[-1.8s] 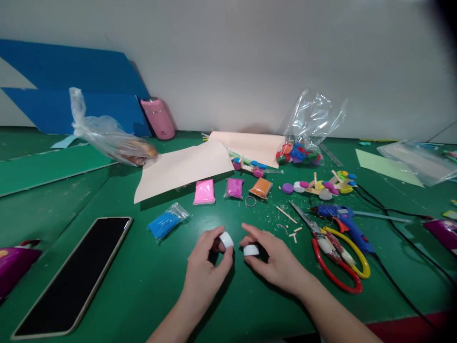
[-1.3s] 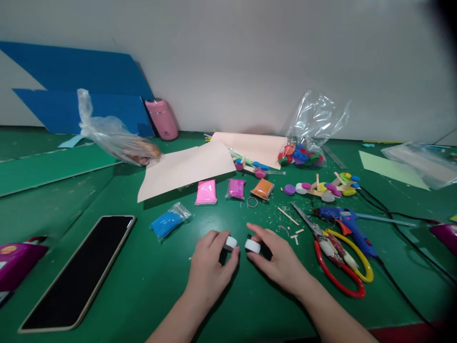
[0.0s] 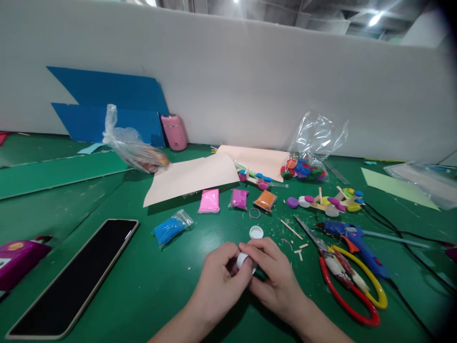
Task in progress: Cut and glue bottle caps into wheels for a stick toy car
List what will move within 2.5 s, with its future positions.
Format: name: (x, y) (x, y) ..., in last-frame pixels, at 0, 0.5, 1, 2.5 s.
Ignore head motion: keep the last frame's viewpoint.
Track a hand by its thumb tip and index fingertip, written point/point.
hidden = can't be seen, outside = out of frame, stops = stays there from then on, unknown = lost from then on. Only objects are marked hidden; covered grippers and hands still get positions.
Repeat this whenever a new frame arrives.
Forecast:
white bottle cap: (246, 263) (253, 257) (235, 238) (266, 259)
left hand: (246, 256)/(244, 271) (249, 247)/(255, 248) (232, 231)/(236, 231) (265, 247)/(263, 257)
right hand: (242, 269)/(234, 243) (250, 269)/(243, 236) unknown

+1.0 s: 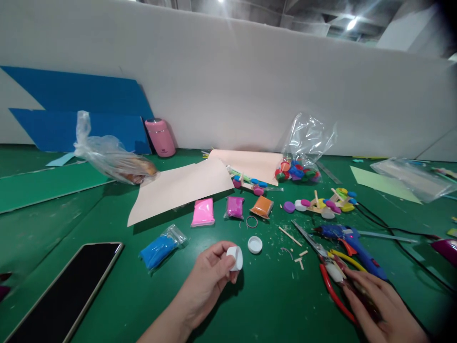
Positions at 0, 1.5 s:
white bottle cap: (235, 258) (270, 280)
left hand: (231, 251)/(235, 249) (268, 267)/(266, 276)

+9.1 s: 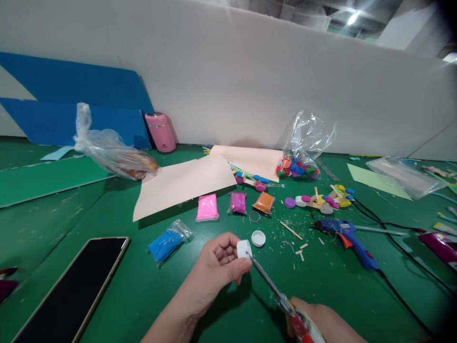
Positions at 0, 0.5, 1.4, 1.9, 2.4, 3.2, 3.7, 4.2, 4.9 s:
white bottle cap: (244, 251) (246, 251) (256, 260) (246, 248) (247, 249) (262, 269) (261, 268) (253, 254) (246, 248)
scissors with red and yellow handles: hidden (299, 322) (301, 321) (304, 306) (308, 292) (302, 255) (299, 267) (305, 281) (321, 300)
left hand: (248, 258)/(239, 255) (251, 259)/(240, 255) (257, 268)/(247, 257) (251, 255)/(241, 249) (254, 257)/(245, 254) (267, 281)/(259, 274) (267, 277)/(266, 275) (255, 264)/(253, 250) (246, 256)/(247, 242)

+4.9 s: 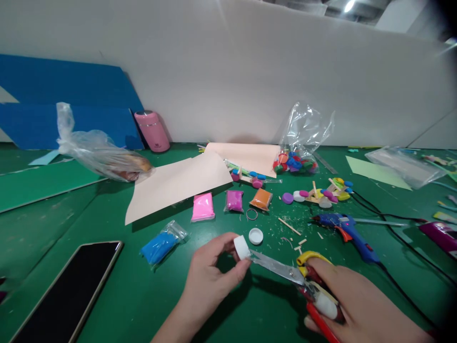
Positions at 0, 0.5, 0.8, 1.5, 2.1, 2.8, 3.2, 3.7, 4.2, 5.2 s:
white bottle cap: (241, 248) (240, 247) (241, 249) (240, 247) (238, 247) (231, 244) (229, 243) (229, 245) (228, 242) (235, 242)
scissors with red and yellow handles: (319, 297) (322, 301) (321, 300) (320, 294) (322, 296) (318, 303) (312, 308) (312, 315) (308, 305) (312, 303)
left hand: (241, 256)/(242, 242) (237, 257)/(240, 243) (241, 258)/(243, 243) (239, 257)/(242, 239) (232, 254)/(238, 238) (232, 248)/(231, 236) (229, 246)/(222, 231) (226, 250)/(226, 238) (225, 249)/(221, 231) (232, 249)/(231, 231)
right hand: (305, 310)/(308, 294) (308, 313)/(315, 297) (307, 308)/(315, 300) (306, 310)/(315, 296) (308, 315)/(315, 294) (308, 326)/(307, 303) (301, 329)/(298, 308) (303, 337)/(292, 304) (292, 317)/(288, 297) (308, 337)/(288, 296)

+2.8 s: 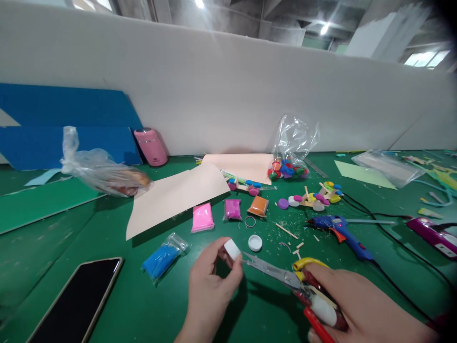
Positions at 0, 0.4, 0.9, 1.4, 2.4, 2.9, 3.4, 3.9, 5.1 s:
scissors with red and yellow handles: (317, 302) (313, 307) (313, 314) (309, 305) (312, 302) (306, 315) (310, 314) (309, 314) (307, 317)
left hand: (234, 254)/(232, 242) (231, 253)/(223, 238) (228, 256)/(227, 244) (227, 256)/(223, 238) (233, 255)/(231, 237) (232, 255)/(227, 237) (236, 257)/(230, 239) (239, 261)/(231, 241) (240, 256)/(238, 243)
right hand: (309, 325)/(307, 303) (303, 329)/(300, 308) (306, 336)/(294, 306) (294, 319)/(290, 300) (310, 336)/(289, 299) (298, 332)/(289, 303) (304, 330)/(304, 319) (303, 321)/(303, 313) (295, 332)/(292, 316)

